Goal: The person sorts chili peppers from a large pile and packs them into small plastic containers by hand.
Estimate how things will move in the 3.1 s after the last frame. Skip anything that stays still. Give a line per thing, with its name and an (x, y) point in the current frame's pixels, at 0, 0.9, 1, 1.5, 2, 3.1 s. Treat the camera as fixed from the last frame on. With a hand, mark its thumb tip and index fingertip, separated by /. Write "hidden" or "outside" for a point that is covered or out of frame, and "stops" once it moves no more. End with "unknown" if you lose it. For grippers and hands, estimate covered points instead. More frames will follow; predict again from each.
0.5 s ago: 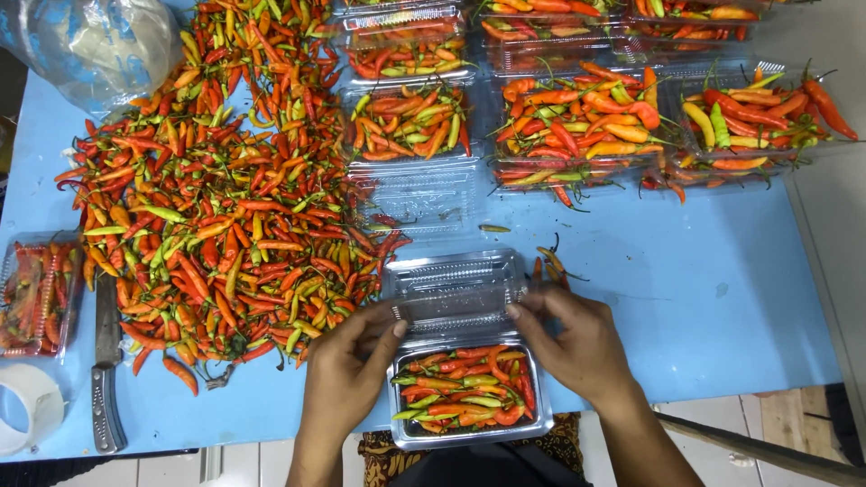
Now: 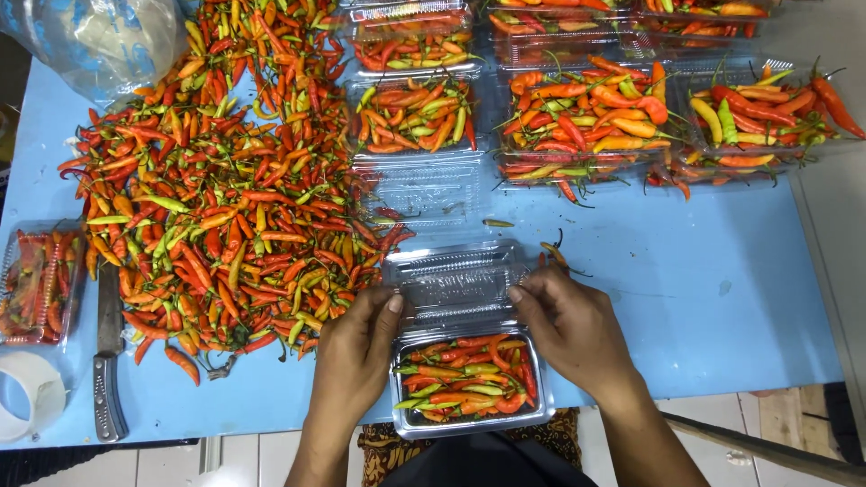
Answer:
clear plastic clamshell container filled with chilies: (464, 337) (463, 334) (463, 333) (459, 334) (457, 331) (487, 349)
left hand: (396, 305)/(400, 303) (393, 299)/(397, 300) (394, 299)/(397, 298) (379, 287)/(392, 289) (359, 284)/(370, 278) (318, 407)/(419, 351)
right hand: (515, 296)/(525, 304) (520, 296)/(524, 290) (517, 296)/(522, 294) (531, 328)/(521, 324) (543, 350)/(533, 346) (572, 286)/(533, 243)

